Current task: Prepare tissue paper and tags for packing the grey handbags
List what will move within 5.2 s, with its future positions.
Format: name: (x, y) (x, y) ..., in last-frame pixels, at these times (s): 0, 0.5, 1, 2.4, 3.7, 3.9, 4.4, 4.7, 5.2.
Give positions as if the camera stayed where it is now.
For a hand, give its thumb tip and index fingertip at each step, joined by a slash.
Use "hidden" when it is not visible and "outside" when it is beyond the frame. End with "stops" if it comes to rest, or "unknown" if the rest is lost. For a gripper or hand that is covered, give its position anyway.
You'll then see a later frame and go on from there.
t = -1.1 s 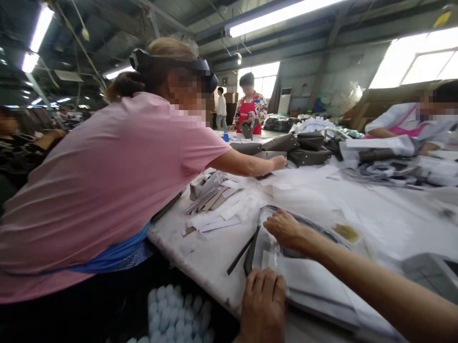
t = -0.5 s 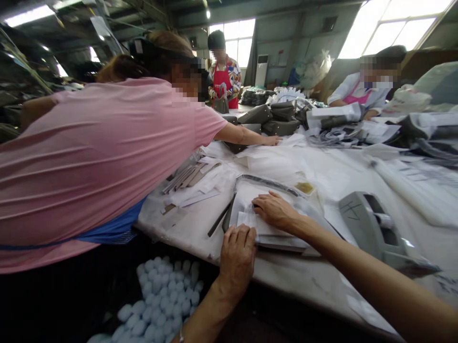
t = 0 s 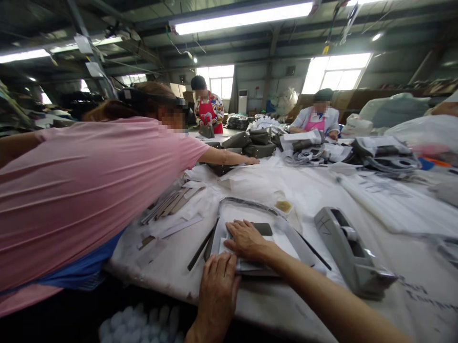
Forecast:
white ribbed tissue sheet: hidden hidden hidden (201, 183) (234, 149) stops
white tissue sheet: hidden hidden hidden (263, 219) (235, 170) (237, 182) stops
left hand: (233, 270)/(237, 256) (236, 261)/(235, 254) (215, 254)/(211, 240) (218, 195)/(216, 193) (207, 177)/(209, 180) (182, 194)/(181, 194) (176, 205)/(173, 206) (163, 205)/(165, 205) (180, 222)/(182, 223)
right hand: (226, 242)/(226, 229) (225, 238)/(226, 222) (256, 244)/(252, 224) (270, 248)/(268, 232) (242, 183)/(243, 182) (243, 184)/(244, 184) (250, 178)/(250, 177) (245, 198)/(245, 197) (179, 215)/(187, 216)

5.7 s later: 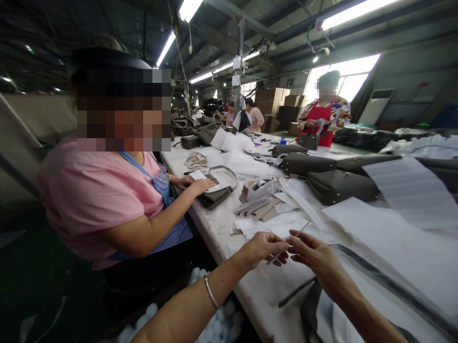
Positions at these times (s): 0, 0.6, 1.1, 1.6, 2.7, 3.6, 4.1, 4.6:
white and taupe paper strip: (290, 242) (303, 236) (321, 244) (318, 249) (391, 258) hidden hidden hidden
taupe paper strip: hidden (298, 239) (260, 219) (276, 225) stops
taupe paper strip: hidden (300, 238) (319, 245) (308, 256) (272, 238) stops
left hand: (291, 245)/(287, 251) (297, 240)/(290, 247) (270, 221)/(273, 218) (319, 249)/(313, 256) (278, 235)/(283, 229) (321, 214)/(324, 211) (293, 177)/(293, 175) (292, 168)/(290, 169)
right hand: (289, 236)/(288, 233) (297, 238)/(294, 241) (324, 242)/(325, 244) (322, 244)/(314, 243) (379, 254)/(375, 249) unknown

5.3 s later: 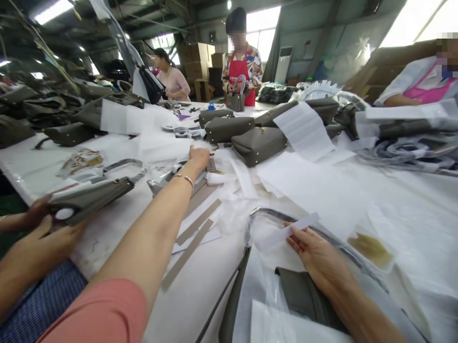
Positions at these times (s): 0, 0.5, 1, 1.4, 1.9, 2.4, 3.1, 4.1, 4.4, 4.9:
white and taupe paper strip: (288, 232) (288, 232) (286, 232) (282, 229) (287, 239) hidden hidden (284, 243) stops
brown and white hang tags on string: hidden (209, 167) (208, 155) (209, 145) (266, 231) outside outside outside outside hidden
left hand: (206, 158)/(206, 158) (211, 159)/(208, 156) (207, 145)/(206, 145) (208, 131)/(203, 137) (291, 193)/(270, 197) unknown
right hand: (292, 226)/(288, 225) (293, 225)/(288, 225) (293, 227)/(289, 225) (293, 228)/(290, 225) (318, 240)/(327, 251) unknown

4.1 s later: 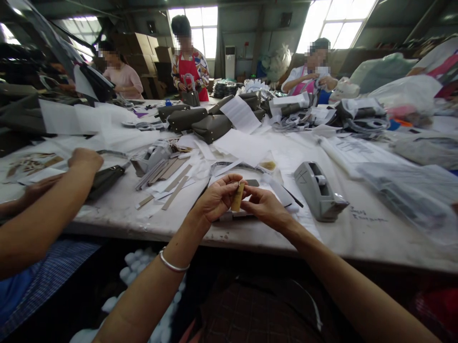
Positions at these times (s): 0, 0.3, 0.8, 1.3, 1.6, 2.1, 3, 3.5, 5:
brown and white hang tags on string: (238, 196) (226, 198) (222, 205) (211, 209) (194, 211) (197, 217) (207, 227) (210, 209) (218, 205)
left hand: (242, 185)/(239, 179) (229, 184)/(227, 177) (218, 200)/(218, 198) (213, 207)/(210, 213) (196, 209)/(193, 215) (197, 223)/(200, 209) (215, 204)/(218, 212) (210, 196)/(213, 192) (217, 210)/(219, 215)
right hand: (238, 203)/(238, 201) (238, 203)/(240, 206) (235, 194)/(234, 200) (224, 188)/(228, 195) (215, 182)/(218, 187) (210, 185)/(211, 191) (217, 191)/(218, 183) (213, 195)/(209, 183) (220, 199)/(234, 204)

